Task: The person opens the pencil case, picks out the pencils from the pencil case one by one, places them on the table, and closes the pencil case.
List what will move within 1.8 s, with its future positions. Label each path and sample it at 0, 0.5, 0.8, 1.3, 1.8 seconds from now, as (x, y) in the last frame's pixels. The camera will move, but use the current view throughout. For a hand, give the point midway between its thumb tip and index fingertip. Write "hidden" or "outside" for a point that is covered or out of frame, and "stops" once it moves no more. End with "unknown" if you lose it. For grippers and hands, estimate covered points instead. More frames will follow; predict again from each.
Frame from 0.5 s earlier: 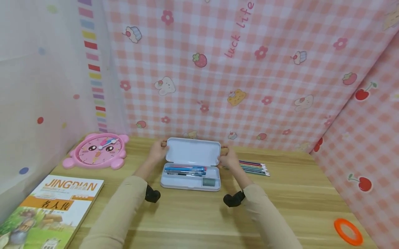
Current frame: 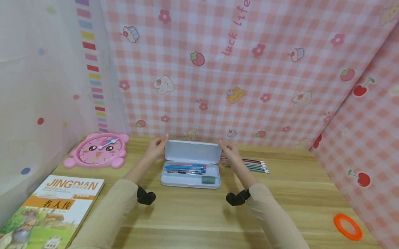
left hand: (169, 140) (167, 153) (169, 165) stops
right hand: (218, 143) (217, 156) (214, 166) (212, 169) (215, 171)

